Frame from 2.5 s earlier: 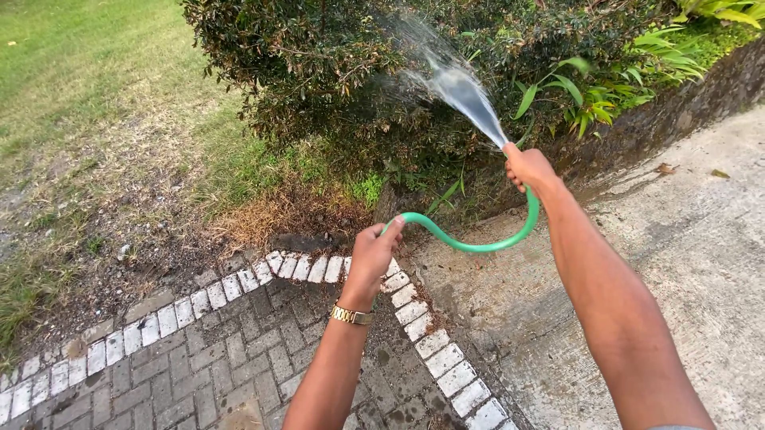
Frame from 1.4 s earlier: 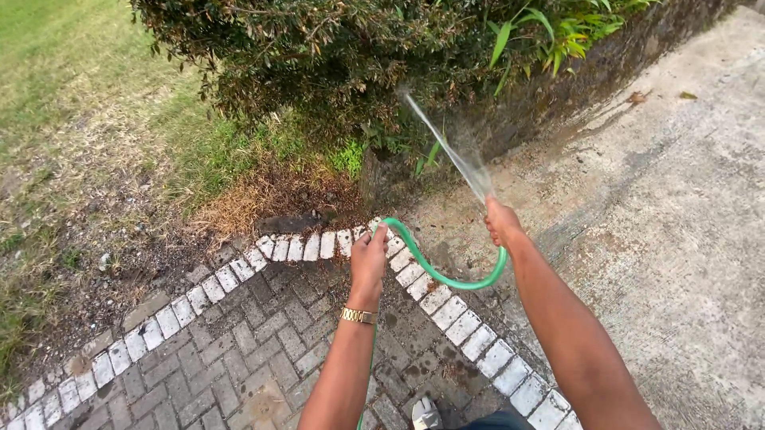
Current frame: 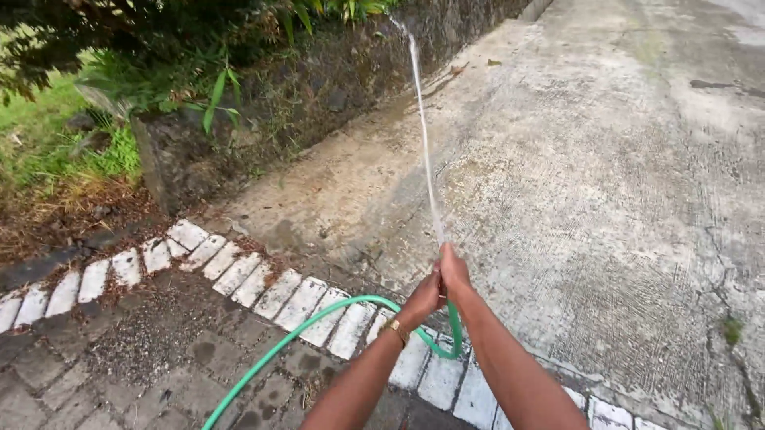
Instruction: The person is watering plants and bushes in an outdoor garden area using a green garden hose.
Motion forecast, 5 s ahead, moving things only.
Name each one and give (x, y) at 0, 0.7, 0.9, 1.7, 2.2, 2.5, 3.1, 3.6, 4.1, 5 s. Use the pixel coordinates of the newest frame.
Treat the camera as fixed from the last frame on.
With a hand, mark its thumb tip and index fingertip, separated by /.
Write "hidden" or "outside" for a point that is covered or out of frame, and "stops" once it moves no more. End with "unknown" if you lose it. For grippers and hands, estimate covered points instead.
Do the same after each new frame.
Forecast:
green garden hose: (433, 345) (436, 330) (434, 330) (421, 300) (423, 295) (422, 304) (422, 309) stops
left hand: (437, 268)/(450, 286) (444, 251)/(449, 260) (444, 248)/(449, 257) (446, 205)/(453, 215) (458, 194)/(463, 210) (458, 196)/(463, 212) (456, 201)/(461, 217) (459, 203)/(463, 219) (459, 205)/(463, 223) (462, 206)/(466, 227)
right hand: (446, 247)/(436, 265) (449, 211)/(440, 229) (449, 207)/(442, 225) (461, 159)/(446, 177) (468, 146)/(456, 165) (471, 145)/(456, 159) (466, 156)/(454, 172) (470, 156)/(459, 175) (472, 162)/(457, 177) (475, 165)/(460, 177)

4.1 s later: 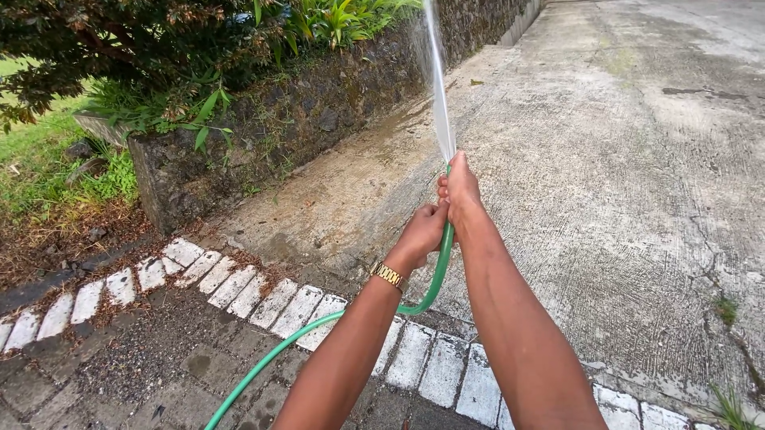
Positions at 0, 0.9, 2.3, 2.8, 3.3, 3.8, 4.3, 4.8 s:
left hand: (446, 199)/(451, 218) (449, 200)/(455, 222) (450, 201)/(457, 214) (448, 200)/(455, 214) (448, 203)/(454, 218) (448, 208)/(459, 227) stops
right hand: (456, 157)/(443, 174) (460, 161)/(446, 175) (453, 157)/(442, 172) (447, 160)/(437, 176) (444, 161)/(434, 181) (440, 170)/(434, 188) (445, 171)/(437, 189) (457, 169)/(443, 192)

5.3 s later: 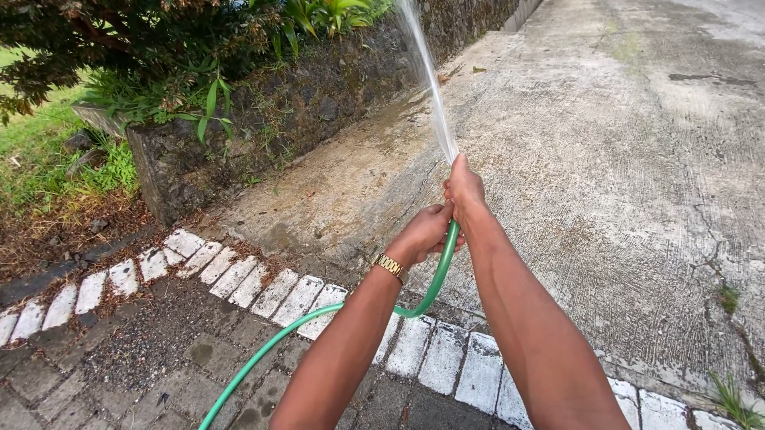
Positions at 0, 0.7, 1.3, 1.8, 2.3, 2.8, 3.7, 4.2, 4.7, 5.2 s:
right hand: (461, 154)/(445, 180) (471, 150)/(451, 177) (475, 150)/(454, 179) (475, 155)/(453, 181) (473, 157)/(453, 182) (473, 158)/(453, 183) (471, 156)/(452, 181) (471, 155)/(453, 180) (474, 154)/(456, 177) (481, 151)/(460, 178)

